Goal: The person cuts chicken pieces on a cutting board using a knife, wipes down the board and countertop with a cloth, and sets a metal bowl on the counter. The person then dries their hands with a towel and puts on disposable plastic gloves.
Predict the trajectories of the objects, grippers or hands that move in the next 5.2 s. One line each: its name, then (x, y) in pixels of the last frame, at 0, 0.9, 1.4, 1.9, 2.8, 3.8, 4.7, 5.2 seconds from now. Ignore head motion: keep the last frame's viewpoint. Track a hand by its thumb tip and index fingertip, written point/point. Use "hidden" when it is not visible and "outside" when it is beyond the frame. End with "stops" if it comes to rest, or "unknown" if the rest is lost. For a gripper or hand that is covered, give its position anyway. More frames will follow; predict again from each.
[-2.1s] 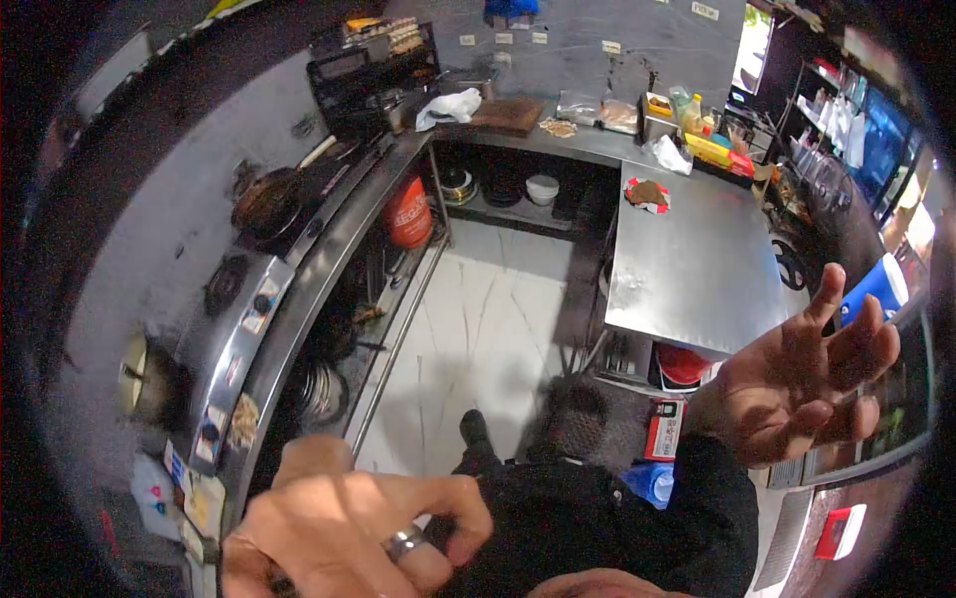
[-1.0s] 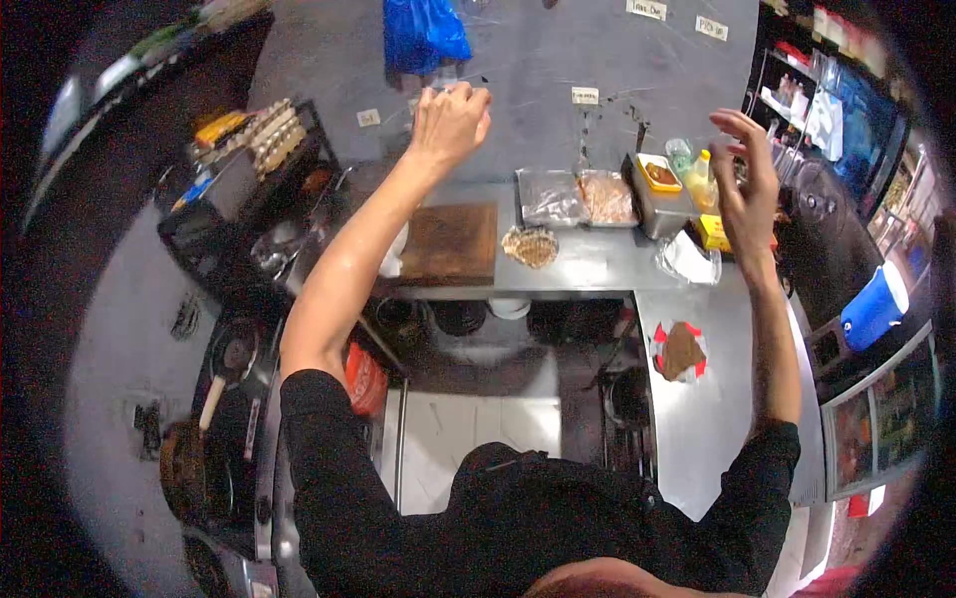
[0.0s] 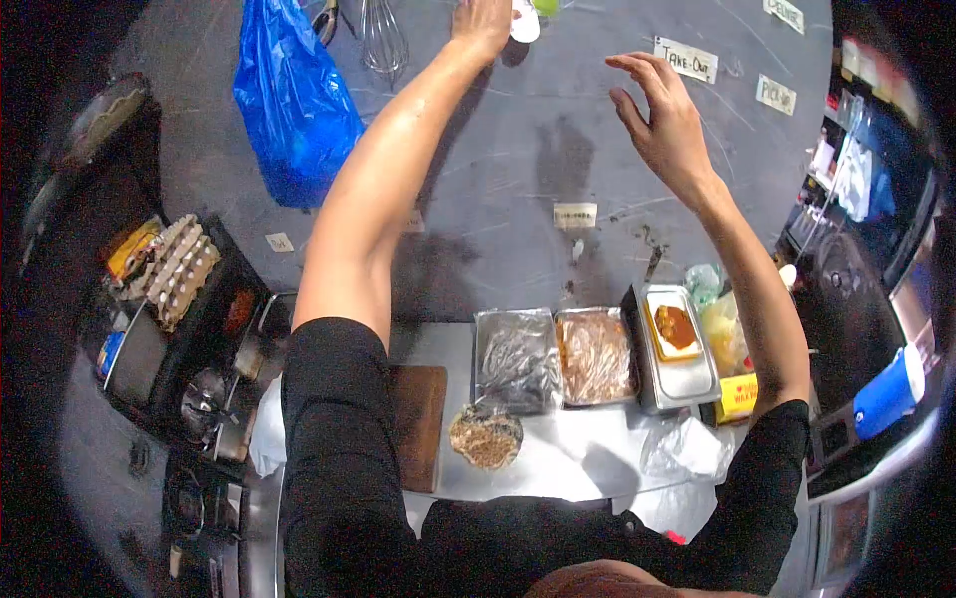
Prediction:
clear plastic glove: (523, 21) (521, 23) (522, 144) (478, 58) (466, 50) (407, 218) outside outside
clear plastic glove: hidden hidden (515, 17) (511, 23) (498, 32) (453, 157) (267, 537) outside
left hand: (507, 2)/outside (514, 3)/outside (552, 68)/(526, 55) outside outside (371, 110)/(373, 127) (236, 590)/(242, 575) outside
right hand: (620, 93)/(616, 64) (518, 45)/(526, 15) (527, 48)/outside (538, 62)/(536, 8) (535, 49)/outside (533, 50)/outside (217, 519)/(228, 517) unknown

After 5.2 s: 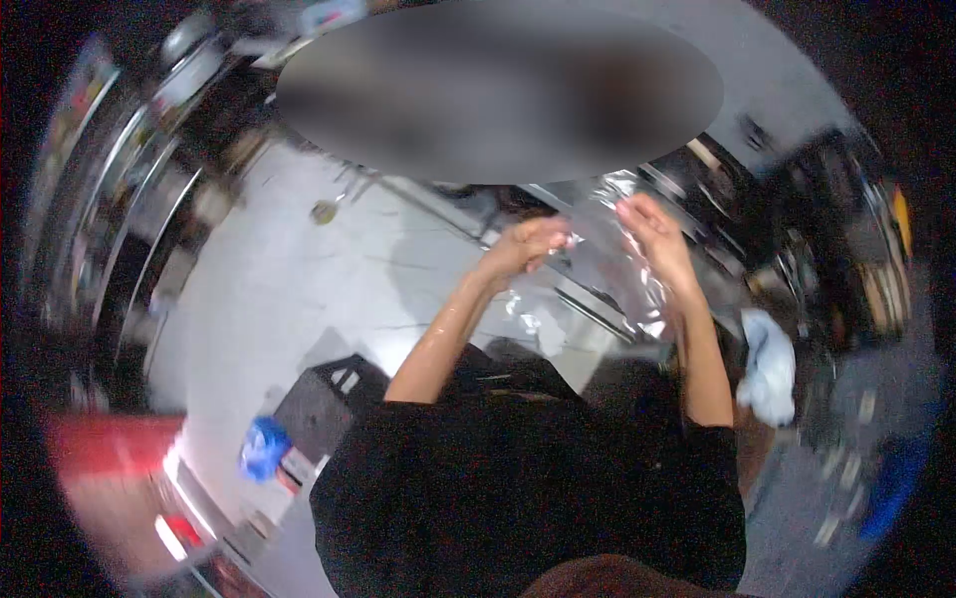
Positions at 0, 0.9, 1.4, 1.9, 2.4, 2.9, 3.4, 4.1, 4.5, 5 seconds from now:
clear plastic glove: (532, 311) (341, 209) (227, 237) (172, 263) (126, 245) (96, 253) (66, 272) (71, 290) (80, 289) (88, 297)
clear plastic glove: (624, 262) (367, 196) (254, 222) (192, 240) (148, 238) (112, 251) (78, 273) (91, 289) (93, 278) (100, 296)
left hand: (565, 242)/(565, 229) (319, 180)/(322, 183) (211, 214)/(217, 217) (160, 253)/(166, 255) (120, 260)/(122, 260) (95, 260)/(92, 257) (68, 280)/(64, 278) (73, 296)/(69, 299) (81, 293)/(77, 292) (86, 302)/(89, 296)
right hand: (626, 213)/(625, 220) (327, 176)/(330, 179) (222, 209)/(225, 208) (163, 246)/(167, 247) (129, 226)/(130, 227) (98, 245)/(94, 244) (72, 265)/(67, 265) (86, 283)/(84, 283) (82, 282)/(81, 279) (89, 301)/(88, 299)

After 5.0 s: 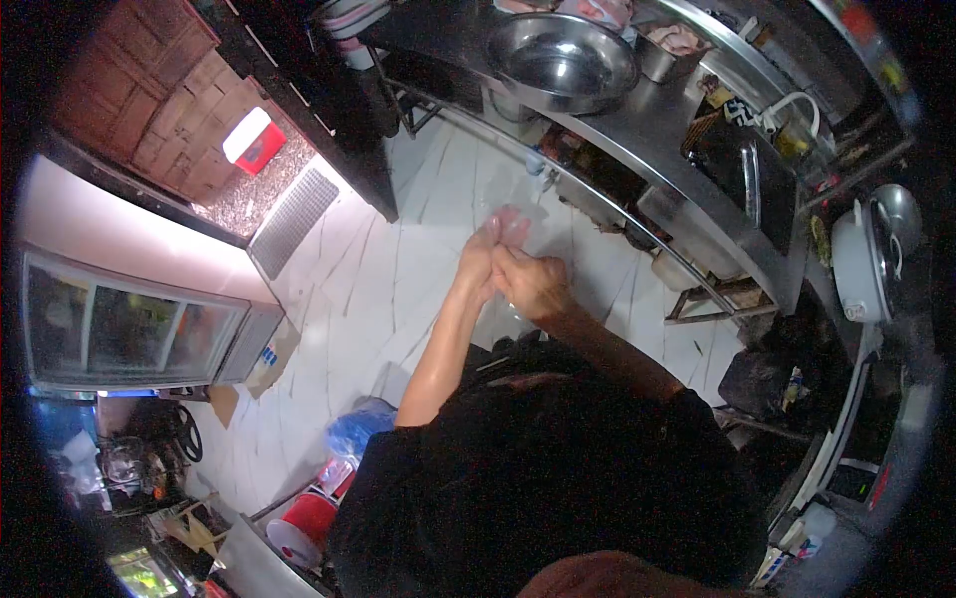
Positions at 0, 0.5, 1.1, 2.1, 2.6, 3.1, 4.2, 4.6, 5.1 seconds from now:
clear plastic glove: (511, 232) (533, 208) (519, 256) (506, 242) (470, 203) (464, 230) (432, 199) (452, 206) (407, 171)
clear plastic glove: (518, 326) (521, 312) (529, 330) (512, 332) (488, 324) (501, 330) (491, 329) (489, 322) (475, 308)
left hand: (495, 219)/(517, 215) (503, 207)/(540, 209) (523, 252)/(540, 257) (484, 227)/(520, 222) (416, 205)/(459, 173) (466, 199)/(456, 190) (375, 184)/(424, 142) (475, 169)/(445, 158) (368, 128)/(381, 107)
right hand: (498, 270)/(505, 258) (505, 254)/(510, 238) (506, 274)/(516, 261) (493, 278)/(496, 268) (471, 267)/(473, 255) (478, 268)/(480, 256) (467, 282)/(480, 271) (475, 249)/(487, 227) (458, 227)/(460, 206)

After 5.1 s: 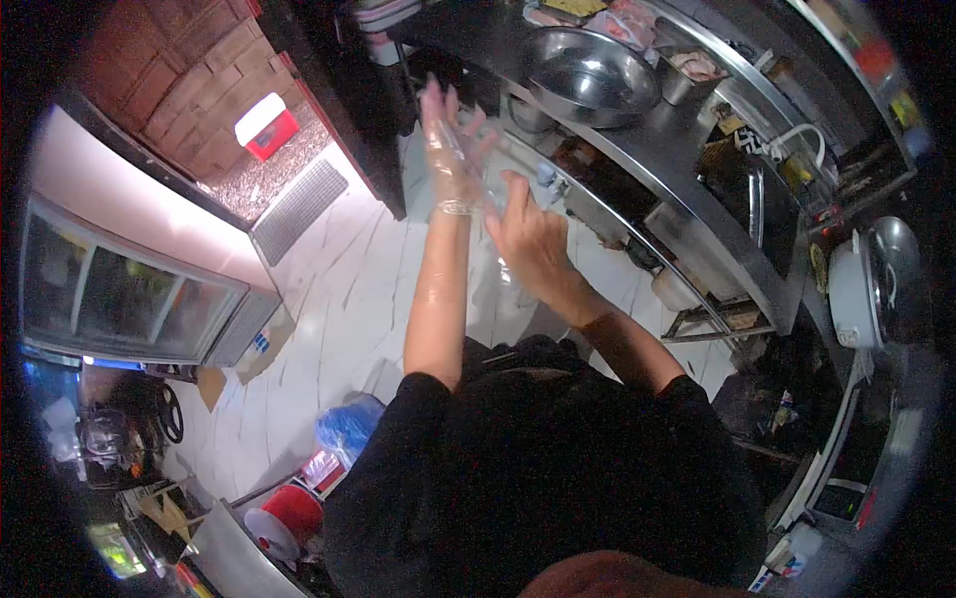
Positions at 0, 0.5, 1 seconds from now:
clear plastic glove: (456, 152) (409, 146) (385, 130)
left hand: (429, 104)/(434, 90) (333, 117)/(371, 83) (360, 92)/(369, 72)
right hand: (500, 212)/(504, 192) (459, 238)/(497, 177) (503, 190)/(497, 192)

